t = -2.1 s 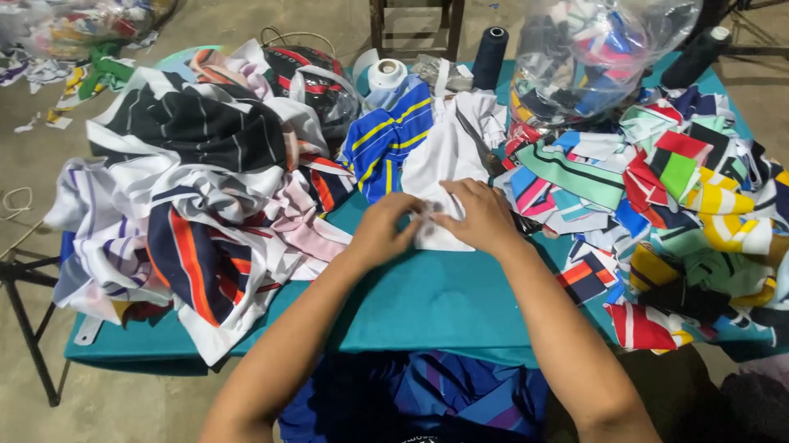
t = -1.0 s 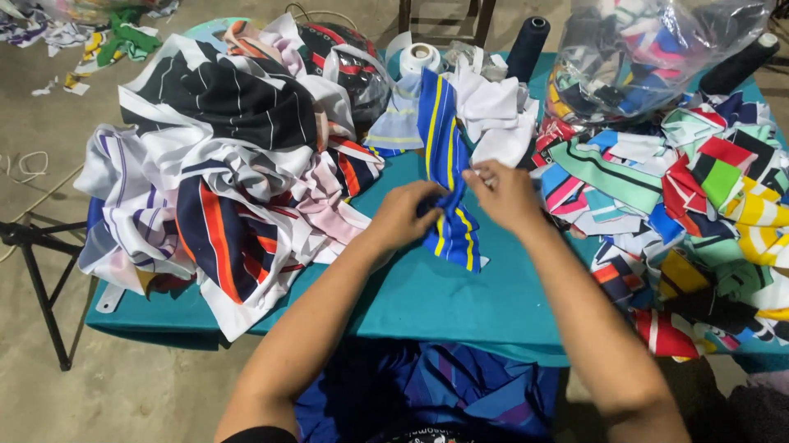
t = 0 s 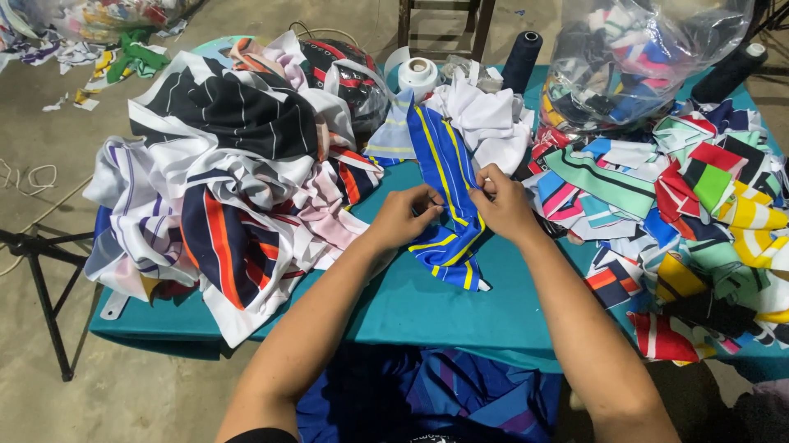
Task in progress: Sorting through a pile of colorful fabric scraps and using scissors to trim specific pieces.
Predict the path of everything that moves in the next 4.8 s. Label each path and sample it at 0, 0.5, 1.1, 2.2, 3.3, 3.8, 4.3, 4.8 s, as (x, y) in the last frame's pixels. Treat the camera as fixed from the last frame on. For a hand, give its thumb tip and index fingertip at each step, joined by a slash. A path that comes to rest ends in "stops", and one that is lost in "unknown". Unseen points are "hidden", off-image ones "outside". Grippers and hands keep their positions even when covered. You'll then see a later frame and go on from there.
blue fabric with yellow stripes: (446, 197) (447, 192) (446, 191) (442, 186) (442, 190) (440, 190) (439, 189) (447, 181)
left hand: (440, 206)/(440, 202) (440, 214)/(441, 211) (437, 211)/(439, 209) (445, 217)/(450, 199) (429, 195)/(433, 193) (430, 196)/(436, 192) (423, 188)/(429, 179) (423, 197)/(437, 151)
right hand: (471, 192)/(480, 189) (468, 203)/(477, 194) (468, 201)/(476, 193) (454, 202)/(463, 195) (452, 200)/(456, 195) (451, 200)/(454, 194) (453, 192)/(455, 182) (451, 193)/(487, 133)

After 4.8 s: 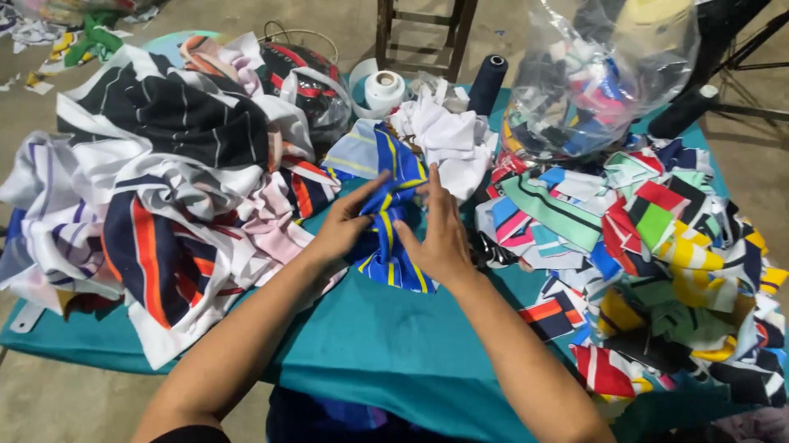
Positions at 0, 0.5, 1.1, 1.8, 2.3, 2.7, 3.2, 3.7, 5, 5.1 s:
blue fabric with yellow stripes: (394, 207) (394, 208) (413, 209) (408, 217) (414, 219) (417, 221) (420, 220) (420, 220) (414, 221) (414, 224)
left hand: (374, 219)/(389, 174) (394, 230)/(382, 168) (391, 228)/(388, 218) (388, 231)/(384, 231) (385, 227)/(379, 229) (388, 232)/(383, 234) (390, 231)/(384, 233) (390, 230)/(384, 234) (390, 228)/(383, 226) (394, 229)/(385, 211)
right hand: (399, 219)/(434, 162) (423, 223)/(391, 203) (432, 222)/(415, 185) (437, 230)/(420, 208) (442, 225)/(432, 211) (443, 220)/(433, 212) (448, 219)/(440, 211) (448, 218)/(440, 208) (435, 222)/(430, 206) (433, 225)/(426, 209)

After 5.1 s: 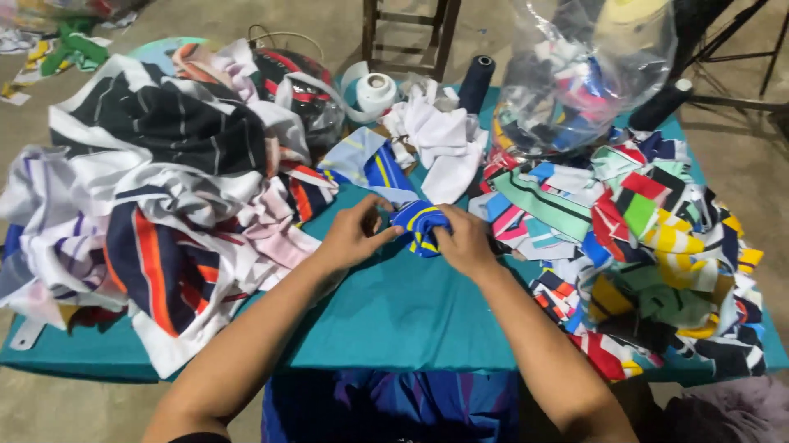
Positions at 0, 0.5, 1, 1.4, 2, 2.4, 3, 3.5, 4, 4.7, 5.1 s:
blue fabric with yellow stripes: (418, 224) (417, 229) (418, 231) (416, 232) (418, 234) (425, 231) (404, 217) (414, 231) (403, 223) (409, 245) (409, 245)
small navy, orange and white scrap: hidden hidden hidden hidden (527, 327) (527, 327) hidden hidden (523, 323) (514, 258) (518, 263)
left hand: (400, 230)/(390, 212) (393, 225)/(394, 233) (390, 223)/(392, 230) (389, 229)/(391, 233) (391, 238)/(389, 235) (415, 269)/(433, 250) (430, 274)/(437, 263) (421, 272)/(426, 260) (444, 266)/(442, 254) (524, 325)/(524, 303) (554, 323)/(564, 307)
right hand: (436, 224)/(429, 209) (428, 230)/(420, 218) (428, 232)/(423, 215) (429, 232)/(421, 217) (459, 250)/(466, 184) (535, 244)/(510, 219) (484, 310)/(455, 274) (493, 280)/(469, 237) (523, 314)/(533, 293) (557, 345)/(557, 318) (547, 400)/(545, 396)

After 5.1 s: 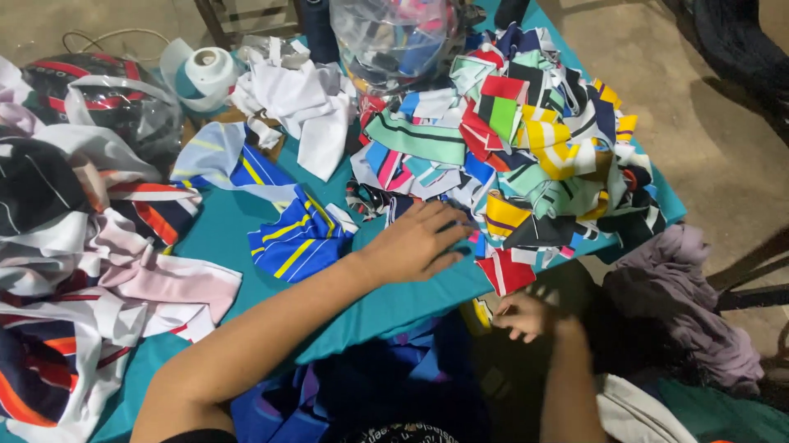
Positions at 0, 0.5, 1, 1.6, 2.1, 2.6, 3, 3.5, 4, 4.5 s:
blue fabric with yellow stripes: (293, 228) (293, 228) (293, 228) (316, 233) (266, 222) (266, 222) (266, 222) (266, 222) (266, 222) (274, 241)
yellow and white fabric strip: (482, 313) (470, 355) (484, 174) (476, 63) (476, 63) (474, 62) (450, 75) (423, 138) (431, 141) (514, 122)
small navy, orange and white scrap: (405, 207) (406, 212) (407, 218) (401, 237) (430, 212) stops
left hand: (461, 253)/(466, 234) (442, 255)/(452, 229) (399, 244)/(417, 209) (334, 231)/(323, 213) (360, 201)/(357, 185) (450, 144)/(448, 134) (377, 140)/(388, 141) (275, 165)/(274, 170) (332, 225)/(353, 202) (283, 210)/(258, 216)
right hand: (497, 320)/(497, 315) (471, 358)/(472, 355) (479, 98)/(497, 115) (405, 234)/(400, 215) (464, 154)/(461, 137) (473, 141)/(483, 123) (473, 142)/(480, 125) (490, 143)/(489, 134) (382, 193)/(363, 181) (369, 206)/(364, 170)

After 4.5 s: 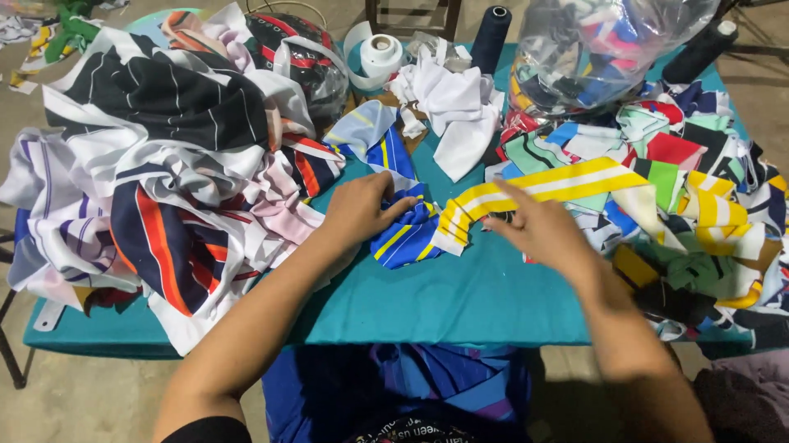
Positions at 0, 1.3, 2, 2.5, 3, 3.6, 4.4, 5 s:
blue fabric with yellow stripes: (402, 224) (402, 209) (388, 208) (392, 208) (400, 226) (408, 178) (416, 181) (427, 180)
left hand: (416, 199)/(390, 197) (385, 212)/(411, 170) (374, 156)/(364, 166) (388, 125)/(379, 128) (415, 179)/(412, 168) (401, 171)/(379, 174) (410, 190)/(426, 161) (406, 181)/(401, 136)
right hand: (495, 221)/(499, 186) (415, 192)/(425, 177) (411, 196)/(417, 176) (425, 195)/(420, 190) (413, 220)/(423, 189) (420, 195)/(439, 163) (441, 171)/(454, 138) (436, 192)/(430, 160)

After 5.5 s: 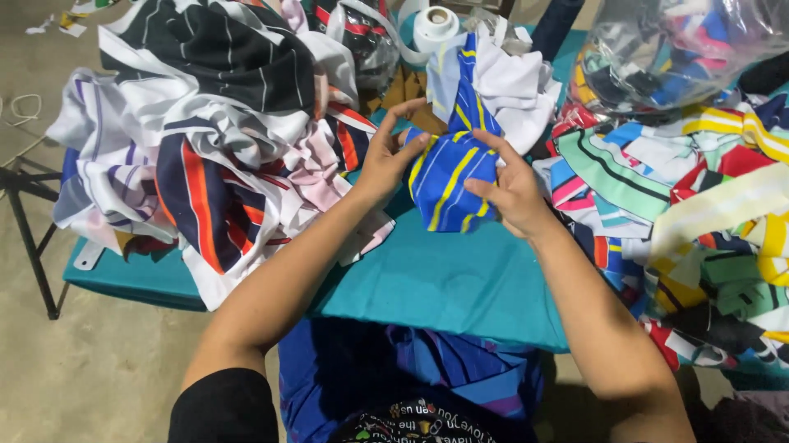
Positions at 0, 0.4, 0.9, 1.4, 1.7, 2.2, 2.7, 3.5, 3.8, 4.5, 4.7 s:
white fabric piece: (515, 86) (515, 86) (515, 86) (515, 86) (515, 86) (506, 84) (480, 94) (469, 96) stops
blue fabric with yellow stripes: (452, 166) (456, 161) (459, 154) (436, 141) (446, 139) (449, 146) (431, 192) (423, 189) (423, 189) (423, 189) (424, 158)
large scissors with wrapped handles: (537, 206) (537, 206) (537, 206) (537, 206) (527, 181) (536, 138) (459, 142) (401, 153) (402, 180) (493, 149) (503, 122)
left hand: (433, 139)/(426, 98) (449, 161)/(453, 117) (450, 171)/(450, 110) (406, 130)/(404, 89) (432, 155)/(431, 117) (437, 149)/(429, 113) (456, 172)/(444, 150) (407, 132)/(420, 152) (421, 156)/(417, 195) (493, 136)/(471, 149) (447, 207)/(439, 188)
right hand: (463, 184)/(473, 125) (468, 175)/(480, 127) (491, 153)/(507, 112) (523, 150)/(535, 142) (521, 155)/(551, 144) (536, 157)/(552, 137) (478, 158)/(490, 141) (585, 206)/(607, 164) (556, 240)/(578, 237) (467, 217)/(484, 180) (476, 181)/(497, 161)

